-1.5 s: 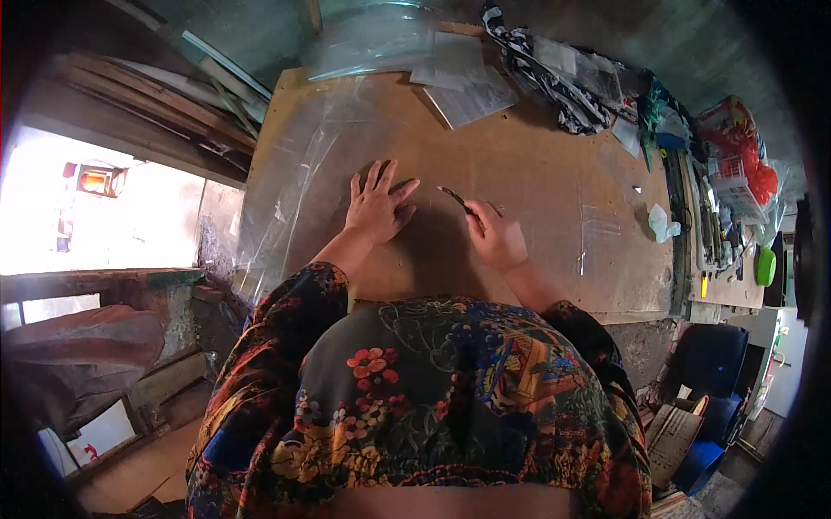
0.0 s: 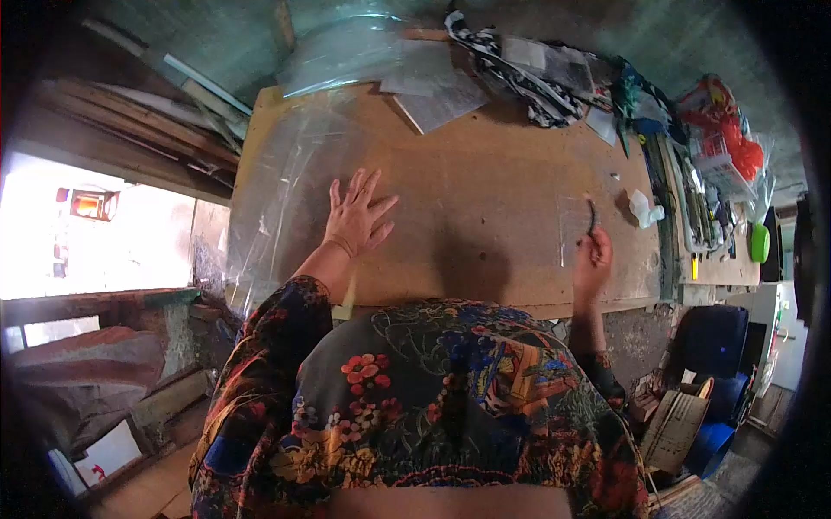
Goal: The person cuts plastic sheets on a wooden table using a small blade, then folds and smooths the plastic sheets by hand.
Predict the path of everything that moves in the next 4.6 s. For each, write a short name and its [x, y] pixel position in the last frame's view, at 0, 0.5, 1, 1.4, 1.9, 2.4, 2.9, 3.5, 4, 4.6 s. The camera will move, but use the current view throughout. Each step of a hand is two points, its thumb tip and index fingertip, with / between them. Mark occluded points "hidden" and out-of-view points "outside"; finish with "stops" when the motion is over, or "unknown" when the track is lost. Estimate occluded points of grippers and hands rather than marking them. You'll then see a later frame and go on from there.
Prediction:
small dark curved blade: [592, 215] [657, 282] [660, 266] hidden hidden hidden [657, 274] stops
clear plastic sheet: [461, 208] [461, 208] [473, 217] [477, 231] [285, 195] [308, 201] [291, 202] stops
clear plastic sheet: [439, 104] [439, 104] [439, 104] [439, 104] [439, 104] [439, 104] [432, 121] [480, 207] [517, 232] [554, 224]
left hand: [389, 224]/[392, 196] [457, 273]/[469, 242] [470, 216]/[464, 214] [515, 270]/[496, 259] [175, 214]/[176, 205] [293, 262]/[291, 254] [353, 235]/[332, 213] [482, 198]/[478, 199] [483, 210]/[473, 216] [542, 202]/[546, 217]
right hand: [584, 237]/[593, 226] [653, 284]/[658, 281] [653, 267]/[664, 261] [551, 250]/[544, 227] [331, 93]/[333, 93] [365, 134]/[356, 123] [453, 125]/[446, 105] [521, 218]/[532, 175] [576, 179]/[568, 175] [551, 225]/[564, 223]

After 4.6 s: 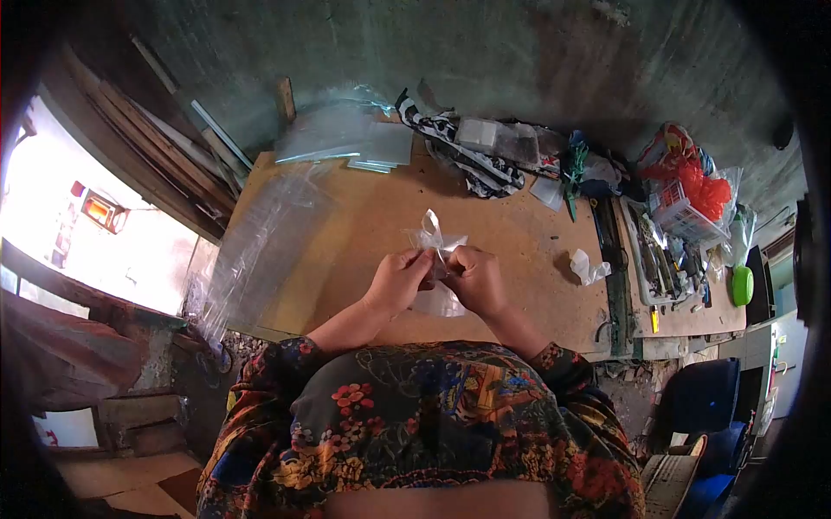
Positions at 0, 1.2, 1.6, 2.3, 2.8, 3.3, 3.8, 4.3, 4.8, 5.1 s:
clear plastic sheet: [436, 266] [375, 232] [381, 256] [444, 216] [433, 289] [443, 280] [450, 266] [450, 261] [469, 278] [484, 286]
clear plastic sheet: hidden [527, 228] [433, 171] [447, 209] stops
left hand: [430, 249]/[438, 263] [342, 201]/[341, 208] [361, 217]/[354, 227] [424, 264]/[422, 265] [376, 270]/[374, 262] [420, 291]/[419, 262] unknown
right hand: [436, 268]/[452, 267] [526, 221]/[525, 220] [414, 155]/[435, 132] [483, 214]/[479, 221] [511, 254]/[508, 260] [502, 286]/[522, 261] [500, 280]/[514, 258] [516, 242]/[519, 227] [541, 265]/[540, 257] [510, 305]/[506, 295]

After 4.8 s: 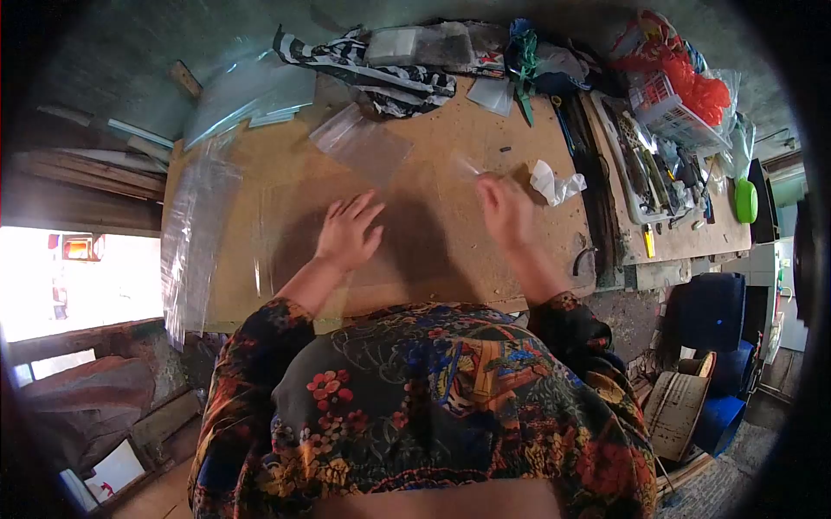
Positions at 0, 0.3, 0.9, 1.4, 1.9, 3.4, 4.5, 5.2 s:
clear plastic sheet: [383, 227] [406, 233] stops
left hand: [376, 230]/[379, 207] [416, 232]/[420, 208] [426, 231]/[428, 205] [428, 232]/[423, 204] [419, 237]/[420, 200] [427, 229]/[425, 200] [413, 225]/[410, 189] [427, 230]/[423, 201]
right hand: [483, 191]/[479, 181] [454, 245]/[447, 232] [470, 242]/[466, 224] [469, 239]/[469, 213] [419, 253]/[421, 220] unknown

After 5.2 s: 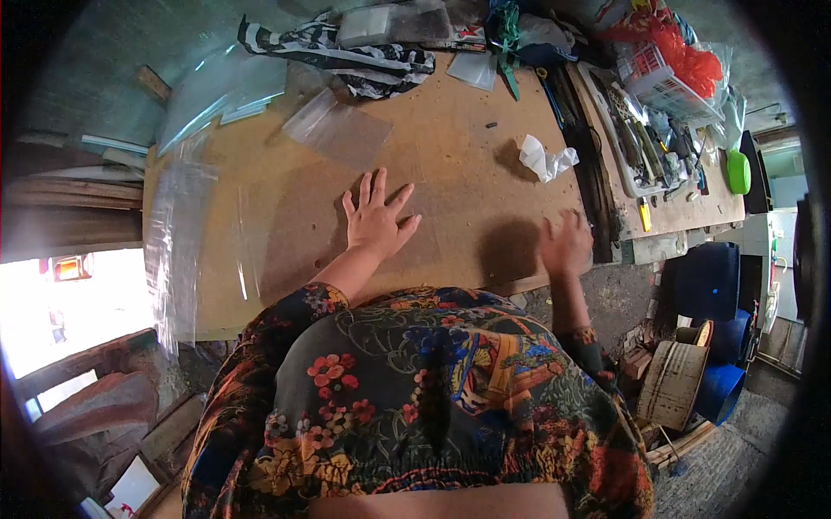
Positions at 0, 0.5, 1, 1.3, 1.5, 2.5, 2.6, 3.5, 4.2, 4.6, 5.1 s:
small dark curved blade: [578, 230] [580, 228] [443, 206] [436, 205] [434, 203] [593, 223] [592, 231] [587, 216] [579, 234] [570, 238] [451, 214]
clear plastic sheet: [396, 218] [396, 218] [396, 218] [396, 218] [396, 218] [396, 218] [396, 218] [402, 189] [372, 217] [349, 216] [370, 212]
right hand: [539, 221]/[560, 209] [578, 236]/[583, 240] [462, 215]/[465, 212] [453, 212]/[458, 209] [452, 212]/[457, 209] [586, 234]/[586, 227] [591, 239]/[593, 231] [573, 231]/[579, 224] [575, 230]/[581, 221] [566, 239]/[575, 232] [457, 239]/[463, 227]

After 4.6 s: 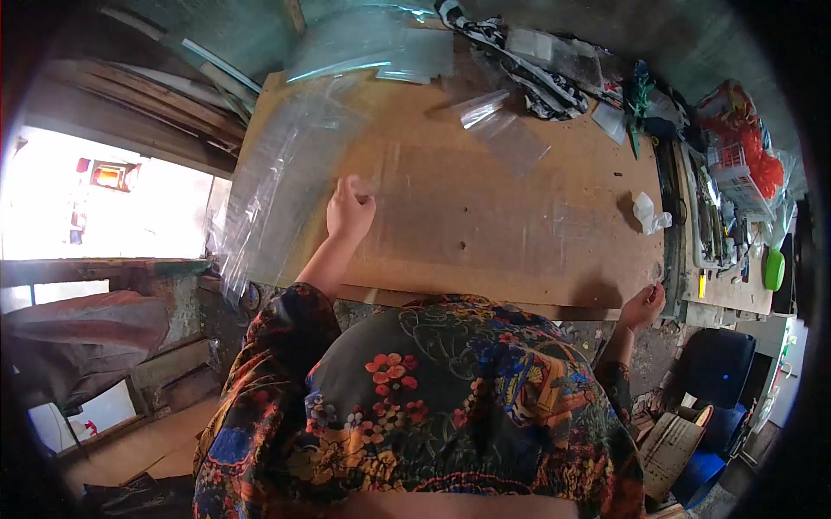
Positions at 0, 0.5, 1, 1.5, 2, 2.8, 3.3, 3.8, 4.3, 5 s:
small dark curved blade: [658, 284] [608, 238] [487, 206] [396, 197] [380, 196] [374, 194] [575, 220] [658, 286] stops
clear plastic sheet: [461, 211] [475, 214] [475, 214] [475, 214] [475, 214] [475, 214] [475, 214] [475, 214] [469, 209] [292, 180]
left hand: [366, 196]/[357, 183] [384, 202]/[384, 177] [370, 209]/[378, 182] [367, 208]/[373, 180] unknown
right hand: [651, 285]/[659, 281] [593, 259]/[601, 251] [492, 234]/[492, 223] [419, 217]/[418, 203] [404, 214]/[401, 203] [401, 209]/[397, 200] [565, 241]/[575, 231] [649, 290]/[656, 287] [627, 255]/[650, 241] [339, 109]/[342, 109]

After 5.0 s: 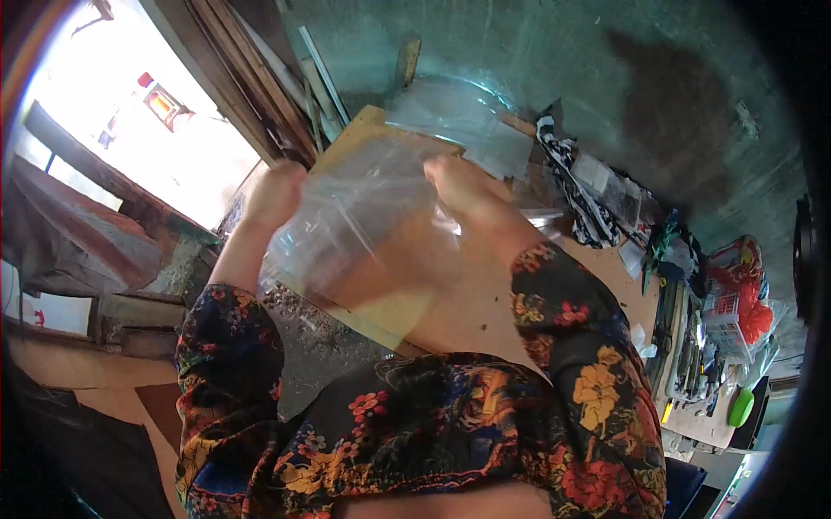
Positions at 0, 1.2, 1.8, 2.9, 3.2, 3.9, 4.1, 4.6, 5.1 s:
clear plastic sheet: [545, 223] [557, 257] [515, 295] [563, 317] [575, 292] [625, 312] [586, 308] [578, 297] [570, 298]
left hand: [293, 185]/[300, 180] [381, 279]/[381, 251] [475, 279]/[474, 280] [494, 236]/[482, 240] [429, 176]/[421, 173] [561, 312]/[558, 316] [554, 289]/[537, 293] [569, 314]/[570, 315] [535, 248]/[531, 250]
right hand: [436, 179]/[438, 180] [539, 244]/[550, 228] [536, 326]/[538, 310] [650, 328]/[651, 331] [694, 350]/[697, 357] [678, 315]/[679, 316] [644, 311]/[643, 315] [580, 304]/[576, 302] [603, 315]/[599, 311]

